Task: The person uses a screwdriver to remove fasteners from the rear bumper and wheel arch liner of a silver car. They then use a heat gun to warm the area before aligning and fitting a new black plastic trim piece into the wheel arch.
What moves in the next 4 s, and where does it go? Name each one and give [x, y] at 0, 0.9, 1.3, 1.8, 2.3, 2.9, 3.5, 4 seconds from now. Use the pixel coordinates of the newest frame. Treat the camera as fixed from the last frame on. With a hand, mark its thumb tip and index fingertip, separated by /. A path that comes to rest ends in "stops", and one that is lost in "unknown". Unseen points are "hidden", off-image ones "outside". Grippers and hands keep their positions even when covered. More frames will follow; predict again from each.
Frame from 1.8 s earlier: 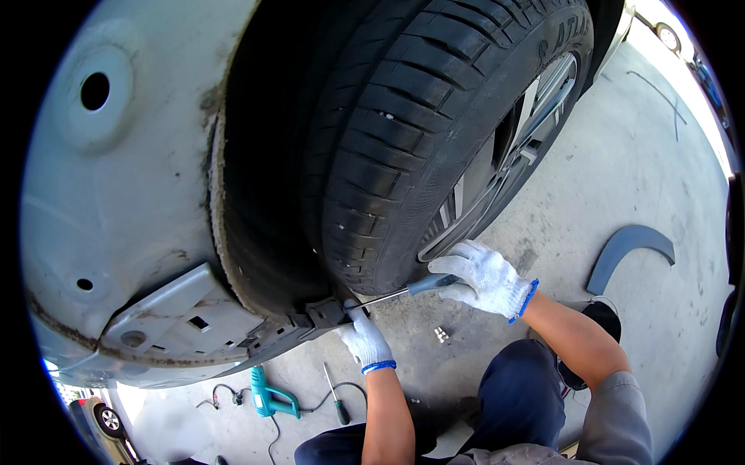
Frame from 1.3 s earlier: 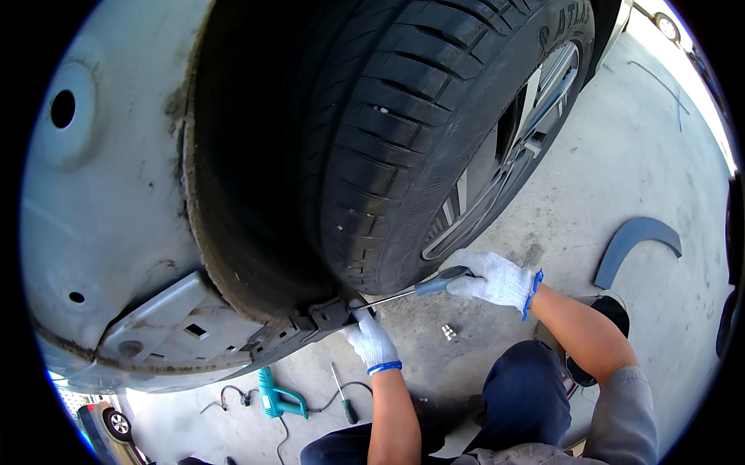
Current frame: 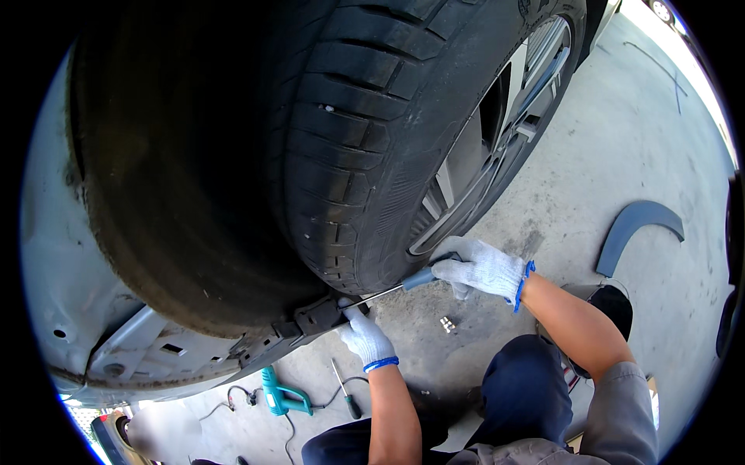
left hand: [339, 299]/[338, 304] [336, 299]/[334, 304] [342, 300]/[334, 303] [376, 309]/[382, 303] [354, 306]/[364, 306] [347, 303]/[352, 301] [334, 301]/[344, 300] [329, 302]/[343, 301]
right hand: [437, 279]/[438, 264] [437, 284]/[434, 262] [436, 286]/[438, 272] [427, 271]/[436, 281] [457, 284]/[444, 266] [448, 278]/[430, 245] [453, 240]/[439, 242] [450, 253]/[443, 255]

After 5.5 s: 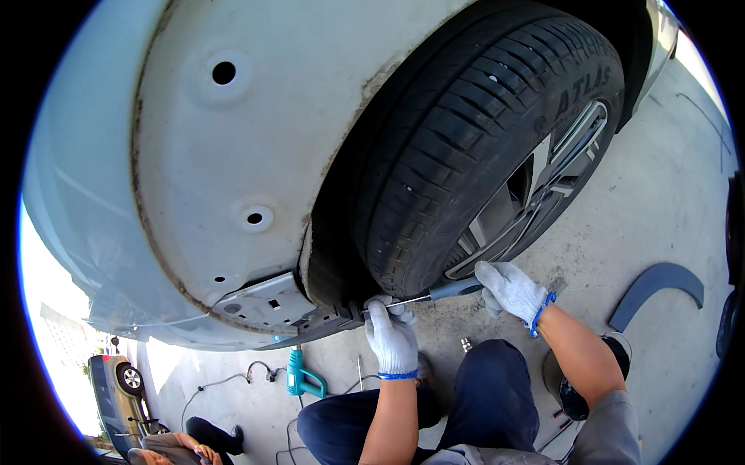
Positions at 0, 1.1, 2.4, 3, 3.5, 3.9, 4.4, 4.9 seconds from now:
blue-gray handled screwdriver: [433, 293] [432, 294] [429, 298] [431, 293] [429, 298] [427, 294] [519, 315] hidden
left hand: [372, 301]/[386, 302] [371, 303]/[383, 302] [374, 301]/[368, 286] [374, 303]/[369, 286] [373, 302]/[366, 285] [370, 303]/[367, 283] [350, 304]/[368, 283] [380, 259]/[355, 230]
right hand: [477, 270]/[481, 291] [474, 272]/[477, 280] [473, 286]/[468, 278] [474, 284]/[470, 281] [466, 282]/[468, 283] [465, 294]/[460, 277] [556, 316]/[550, 304] [630, 351]/[635, 345]

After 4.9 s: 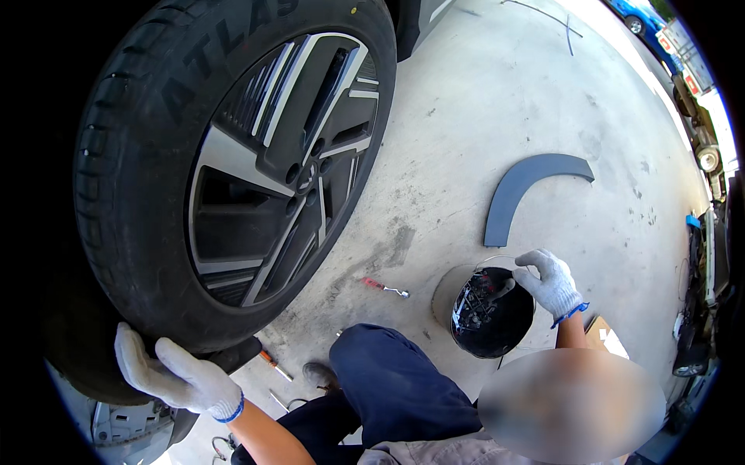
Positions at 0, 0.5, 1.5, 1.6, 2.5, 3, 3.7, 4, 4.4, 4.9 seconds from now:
teal heat gun: [239, 433] [239, 433] [239, 433] [239, 433] [239, 433] [239, 433] [240, 437] [245, 431] [244, 427] [252, 425]
dark green handled screwdriver: [283, 403] [283, 403] hidden hidden hidden [459, 326] hidden hidden hidden hidden
orange handled screwdriver: [275, 364] [275, 364] [275, 364] [275, 364] [299, 360] [486, 316] hidden hidden hidden hidden
red handled ratchet wrench: [385, 287] [385, 287] [334, 345] [335, 346] [366, 340] [457, 351] hidden hidden hidden hidden
small metal heat gun nozzle: [318, 352] [318, 352] [318, 352] [318, 352] [318, 352] hidden hidden hidden [293, 385] [265, 410]
left hand: [154, 346]/[125, 330] [159, 331]/[121, 316] [281, 367]/[271, 366] [280, 364]/[270, 363] [314, 376]/[305, 369] [370, 338]/[365, 316] [268, 440]/[266, 441] [269, 433]/[272, 434] [265, 436]/[264, 436] [272, 446]/[265, 440]
right hand: [518, 275]/[522, 265] [391, 289]/[396, 280] [366, 339]/[364, 322] [368, 341]/[367, 324] [384, 346]/[388, 334] [490, 331]/[475, 336] [348, 343]/[340, 335] [378, 346]/[372, 342] [319, 375]/[306, 364] [276, 408]/[268, 396]

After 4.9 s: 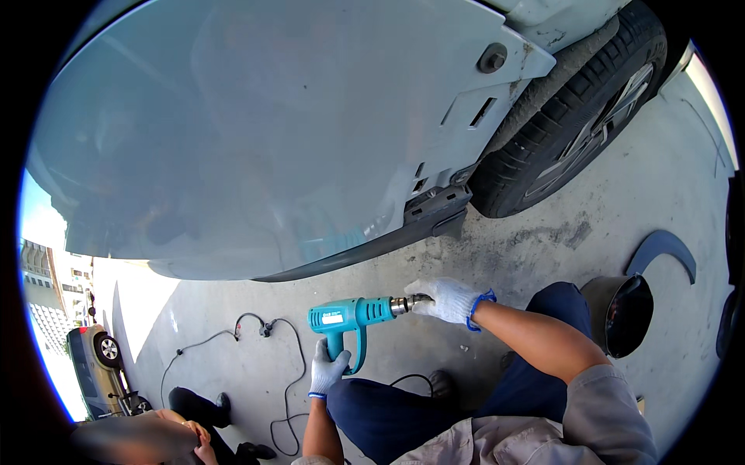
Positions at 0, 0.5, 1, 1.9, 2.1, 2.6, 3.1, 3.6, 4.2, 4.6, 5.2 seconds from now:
teal heat gun: [347, 319] [339, 319] [332, 324] [339, 323] [342, 326] [343, 321] [338, 341] hidden hidden hidden hidden
small metal heat gun nozzle: [417, 302] [402, 308] [405, 326] [408, 324] [408, 328] [416, 328] [356, 317] hidden hidden hidden hidden
curved black plastic wheel arch trim: [659, 242] [659, 242] [659, 242] [659, 242] [659, 242] [659, 242] [659, 242] [659, 242] [659, 242] [668, 244] [705, 243]
left hand: [347, 353]/[337, 343] [339, 355]/[330, 344] [334, 352]/[327, 340] [337, 347]/[332, 342] [340, 350]/[334, 345] [338, 346]/[329, 339] [358, 350]/[353, 348] [349, 339]/[343, 340] [324, 358]/[308, 362] [321, 352]/[300, 351] [499, 272]/[493, 247]
right hand: [415, 309]/[410, 294] [404, 318]/[397, 298] [408, 340]/[394, 309] [402, 339]/[403, 316] [406, 341]/[413, 322] [405, 347]/[416, 333] [431, 327]/[437, 305] [620, 254]/[629, 239] [637, 259]/[655, 267] [623, 261]/[648, 264] [686, 246]/[699, 255]

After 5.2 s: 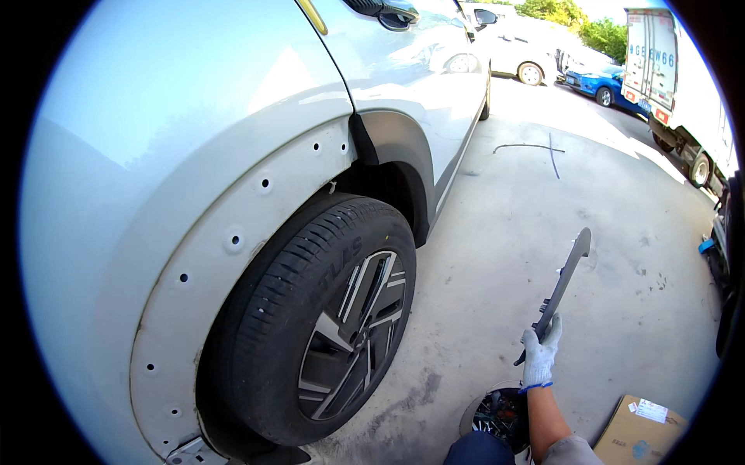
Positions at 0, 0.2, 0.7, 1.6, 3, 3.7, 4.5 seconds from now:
curved black plastic wheel arch trim: [560, 291] [541, 281] [500, 373] outside [342, 404] [322, 380] [316, 353]
left hand: outside [428, 453]/[407, 421] outside outside outside outside outside
right hand: [527, 333]/[555, 315] [493, 376]/[532, 332] [510, 453]/[467, 400] [337, 462]/[297, 456] [324, 417]/[247, 384] [272, 418]/[270, 361] [279, 399]/[288, 366]

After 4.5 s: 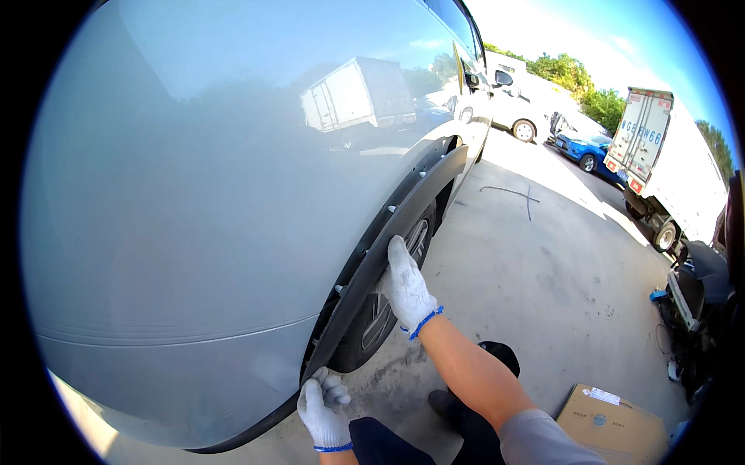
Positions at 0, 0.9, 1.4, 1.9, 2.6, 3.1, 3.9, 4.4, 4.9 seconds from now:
curved black plastic wheel arch trim: [382, 250] [369, 208] [352, 222] [359, 227] [291, 268] [286, 276] [288, 281] [320, 227] [324, 229]
silver rear car door: [469, 116] [469, 116] [469, 116] [469, 116] [457, 109] [457, 113] [441, 105] stops
left hand: [306, 379]/[322, 371] [283, 387]/[302, 388] [271, 399]/[290, 394] [273, 398]/[289, 394] [272, 396]/[288, 394] [247, 397]/[263, 394] [249, 390]/[266, 390] [248, 396]/[264, 396] [249, 396]/[265, 394]
right hand: [395, 239]/[378, 243] [448, 177]/[429, 181] [450, 176]/[425, 172] [448, 173]/[431, 171] [462, 72]/[459, 72] [466, 73]/[461, 69] [432, 211]/[420, 213] [424, 181]/[408, 190] [421, 162]/[403, 180]

